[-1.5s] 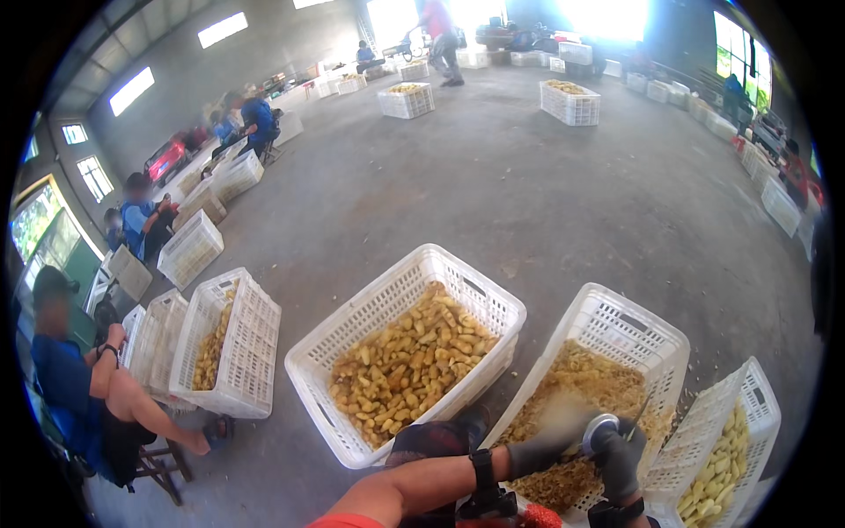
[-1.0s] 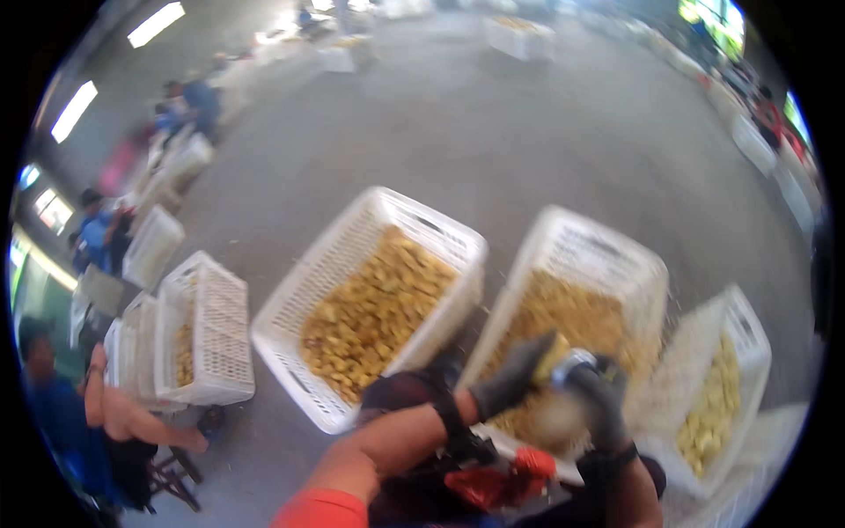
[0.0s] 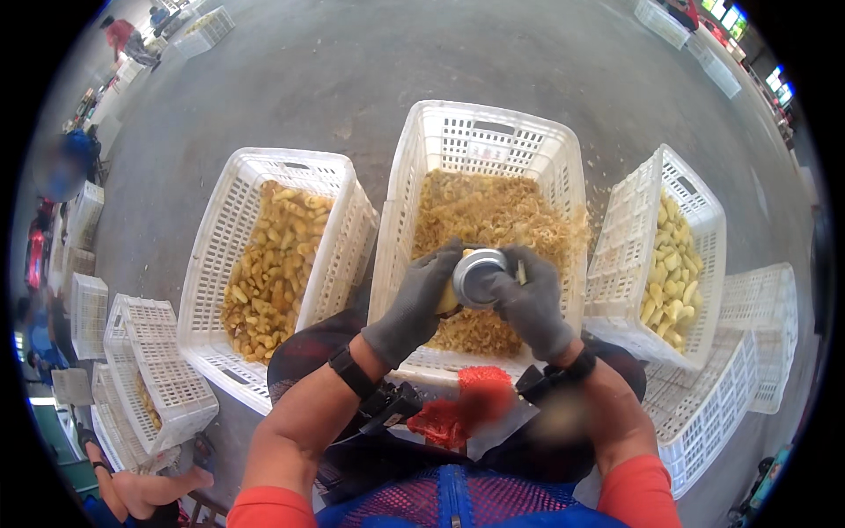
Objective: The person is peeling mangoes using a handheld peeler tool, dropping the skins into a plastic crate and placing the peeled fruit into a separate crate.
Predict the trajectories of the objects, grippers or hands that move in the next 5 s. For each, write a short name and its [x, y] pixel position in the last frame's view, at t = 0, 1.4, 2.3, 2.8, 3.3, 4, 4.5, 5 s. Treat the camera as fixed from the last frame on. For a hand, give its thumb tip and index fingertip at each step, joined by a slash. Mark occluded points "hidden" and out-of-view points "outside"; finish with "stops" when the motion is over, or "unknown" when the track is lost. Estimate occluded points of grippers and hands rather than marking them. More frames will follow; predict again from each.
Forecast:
pale yellow oblong piece of produce: [449, 297] [456, 279] [459, 285] [466, 283] [474, 285] [476, 275] [463, 277] [468, 284]
round metal peeler: [481, 277] [497, 264] [527, 239] [519, 246] [508, 268] [509, 274] [537, 234] [536, 239]
small paring knife: [520, 267] [542, 255] [570, 234] [562, 236] [549, 251] [548, 243] [582, 226] [570, 229]
left hand: [465, 261]/[476, 248] [472, 289]/[471, 251] [470, 285]/[479, 267] [465, 247]/[492, 272] [469, 247]/[482, 278] [470, 249]/[484, 267] [462, 249]/[479, 254] [477, 269]/[480, 260]
right hand: [493, 269]/[491, 266] [504, 258]/[504, 250] [532, 232]/[531, 235] [527, 242]/[524, 238] [523, 253]/[520, 249] [516, 260]/[515, 259] [542, 221]/[541, 220] [533, 236]/[531, 233]

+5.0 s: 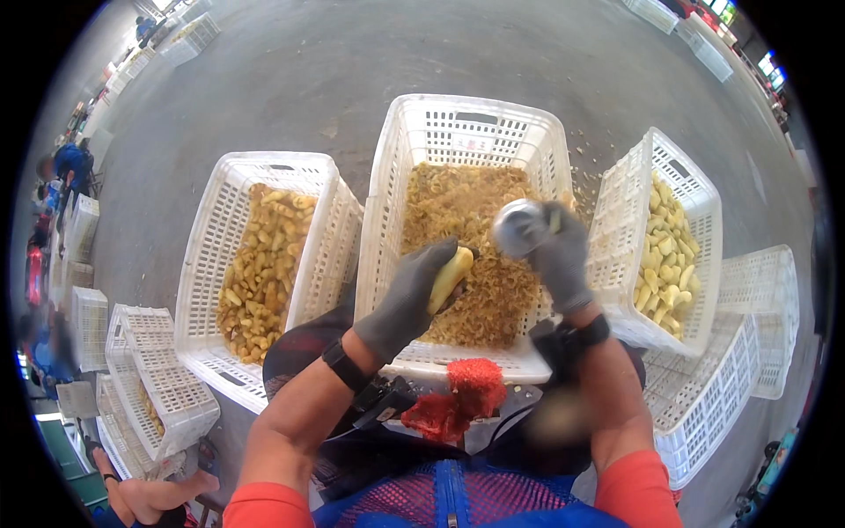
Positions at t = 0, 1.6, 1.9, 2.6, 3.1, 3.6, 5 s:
pale yellow oblong piece of produce: [450, 277] [462, 270] [468, 272] [457, 266] [455, 267] [453, 279] [462, 276]
round metal peeler: [519, 228] [517, 234] [522, 232] [531, 225] [499, 247] [488, 252] [549, 214]
small paring knife: [554, 216] [563, 219] [566, 222] [580, 208] [537, 234] [521, 235] [590, 208]
left hand: [459, 261]/[463, 252] [476, 279]/[484, 266] [472, 299]/[481, 265] [468, 265]/[474, 248] [460, 266]/[465, 244] [456, 266]/[467, 252] [473, 294]/[470, 252]
right hand: [515, 225]/[514, 223] [521, 226]/[521, 230] [524, 228]/[528, 221] [543, 210]/[538, 214] [506, 236]/[508, 231] [499, 239]/[508, 236] [551, 207]/[549, 209]

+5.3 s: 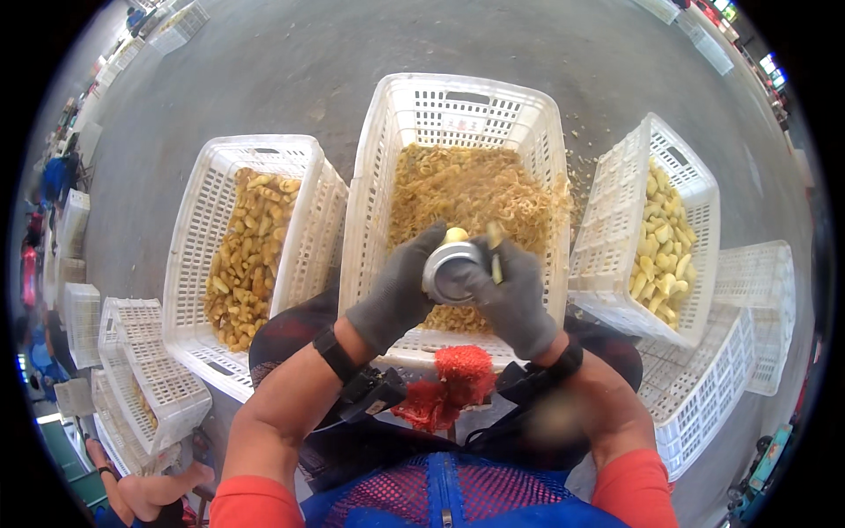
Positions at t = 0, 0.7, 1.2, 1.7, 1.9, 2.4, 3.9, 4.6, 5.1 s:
pale yellow oblong piece of produce: [454, 238] [443, 259] [452, 260] [436, 249] [433, 242] [431, 235] [432, 247] [441, 256] [442, 257]
round metal peeler: [453, 273] [538, 199] [507, 217] [515, 216] [510, 220] [454, 262] [519, 206] stops
small paring knife: [495, 259] [582, 196] [560, 205] [559, 194] [543, 201] [498, 233] [566, 196] [546, 201] [560, 197]
left hand: [462, 277]/[462, 240] [453, 269]/[453, 244] [445, 225]/[466, 243] [446, 250]/[452, 235] [435, 228]/[452, 229] [452, 249]/[443, 220] [442, 263]/[443, 234] [451, 257]/[460, 243] [455, 254]/[465, 251]
right hand: [470, 255]/[481, 249] [538, 194]/[539, 192] [515, 206]/[517, 207] [527, 197]/[508, 205] [518, 201]/[491, 216] [463, 242]/[462, 241] [524, 195]/[522, 200] [506, 203]/[518, 202] [526, 192]/[527, 198]

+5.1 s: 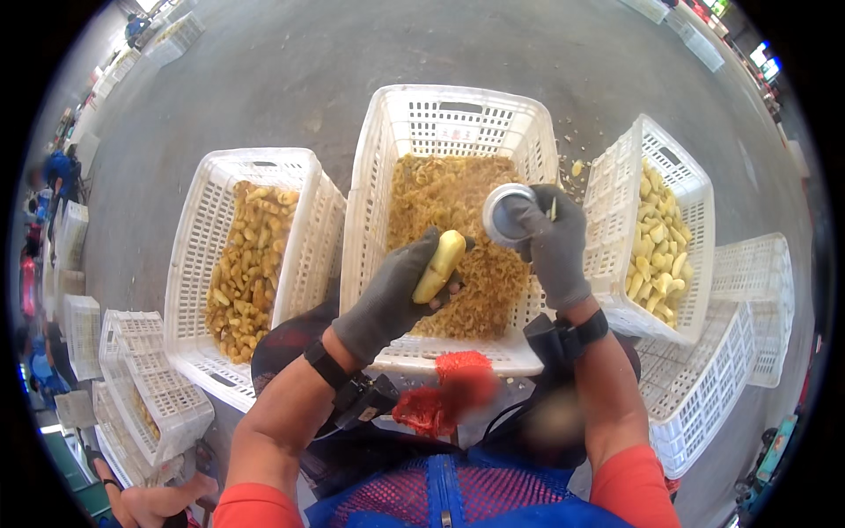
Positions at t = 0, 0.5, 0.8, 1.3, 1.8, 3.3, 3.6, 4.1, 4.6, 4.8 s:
pale yellow oblong piece of produce: [440, 265] [442, 258] [430, 251] [445, 268] [440, 262] [440, 264] [449, 272] [448, 272] [448, 272] [456, 260]
round metal peeler: [510, 215] [532, 204] [482, 240] [522, 208] [500, 228] [509, 224] [507, 226] [528, 215] stops
small paring knife: [553, 203] [577, 187] [529, 216] [563, 198] [545, 214] [557, 213] [536, 218] [566, 202] [573, 206] [579, 207]
left hand: [452, 262]/[462, 259] [454, 266]/[472, 254] [446, 255]/[454, 239] [447, 239]/[468, 262] [450, 279]/[455, 245] [453, 253]/[463, 257] [458, 261]/[462, 267] [456, 249]/[470, 268] [460, 253]/[482, 262] [468, 270]/[480, 252]
right hand: [520, 200]/[521, 205] [535, 194]/[531, 199] [490, 225]/[493, 229] [515, 201]/[520, 201] [508, 217]/[512, 217] [511, 216]/[512, 212] [498, 225]/[509, 217] [527, 210]/[530, 205] [535, 207]/[534, 208] [538, 209]/[536, 209]

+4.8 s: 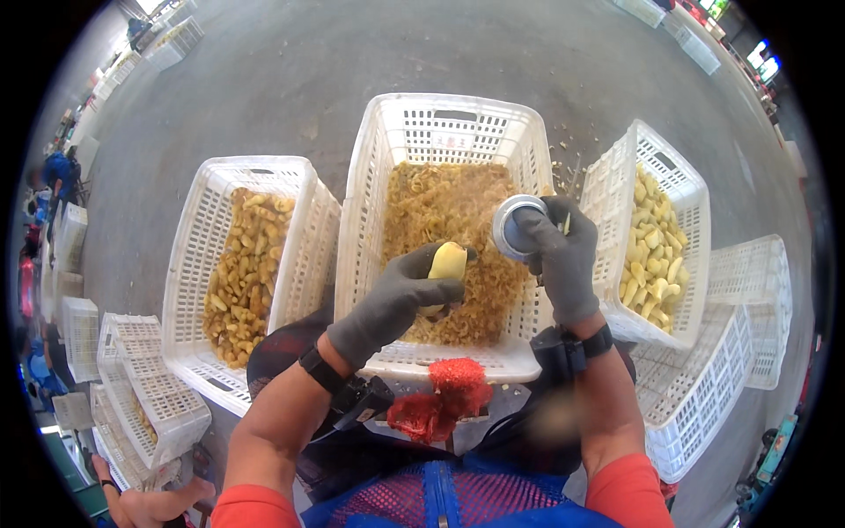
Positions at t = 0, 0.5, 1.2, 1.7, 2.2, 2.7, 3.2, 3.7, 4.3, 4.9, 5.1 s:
pale yellow oblong piece of produce: [446, 268] [449, 272] [436, 258] [424, 261] [429, 262] [421, 265] [435, 267] [414, 264] [410, 245] [450, 256] [464, 274]
round metal peeler: [520, 227] [507, 233] [470, 304] [475, 287] [460, 306] [461, 299] [458, 316] [466, 284] [471, 272] [486, 236] [488, 234]
small paring knife: [569, 214] [544, 227] [461, 278] [481, 251] [449, 282] [458, 269] [445, 287] [475, 248] [504, 231] [532, 214] [538, 207]
left hand: [458, 278]/[470, 260] [460, 296]/[461, 268] [446, 282]/[445, 259] [433, 284]/[433, 262] [437, 286]/[435, 270] [439, 287]/[439, 262] [446, 293]/[441, 278] [430, 290]/[437, 267] [402, 224]/[427, 230] [455, 274]/[465, 245] [465, 286]/[472, 266]
right hand: [527, 217]/[526, 217] [512, 222]/[519, 222] [461, 294]/[472, 279] [471, 277]/[478, 271] [451, 296]/[463, 282] [454, 290]/[464, 277] [449, 300]/[457, 284] [460, 274]/[466, 268] [475, 259]/[471, 261] [496, 219]/[475, 225] [499, 213]/[482, 220]

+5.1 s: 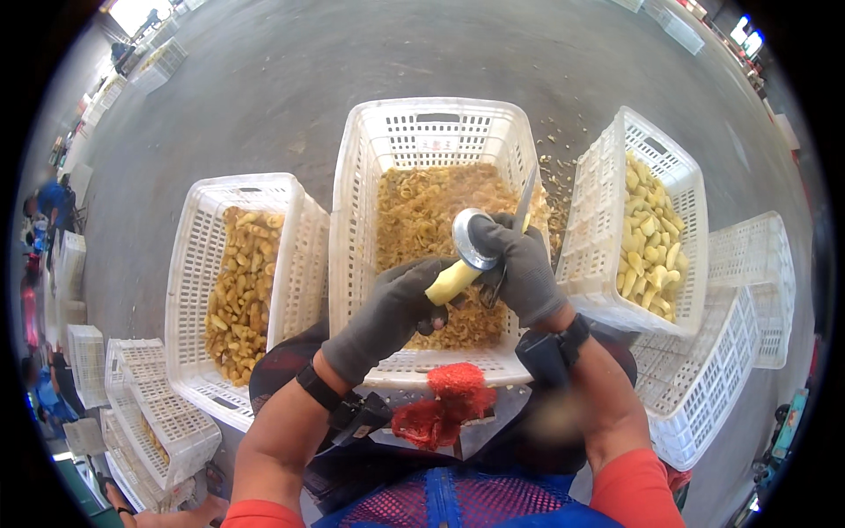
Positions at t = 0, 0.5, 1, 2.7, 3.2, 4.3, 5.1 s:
pale yellow oblong piece of produce: [453, 281] [444, 274] [424, 266] [391, 248] [397, 248] [393, 258] [397, 263]
round metal peeler: [475, 239] [496, 225] [468, 276] [437, 305] [433, 308] [457, 279] [446, 290]
small paring knife: [524, 207] [546, 197] [487, 248] [428, 259] [418, 267] [454, 242] [444, 261]
left hand: [453, 294]/[461, 273] [449, 303]/[449, 287] [434, 291]/[429, 279] [399, 268]/[384, 248] [402, 268]/[389, 250] [391, 273]/[385, 243] [394, 281]/[410, 267]
right hand: [484, 216]/[469, 225] [508, 209]/[492, 212] [469, 268]/[474, 260] [429, 293]/[441, 290] [427, 294]/[439, 294] [453, 264]/[461, 266] [441, 284]/[446, 272]

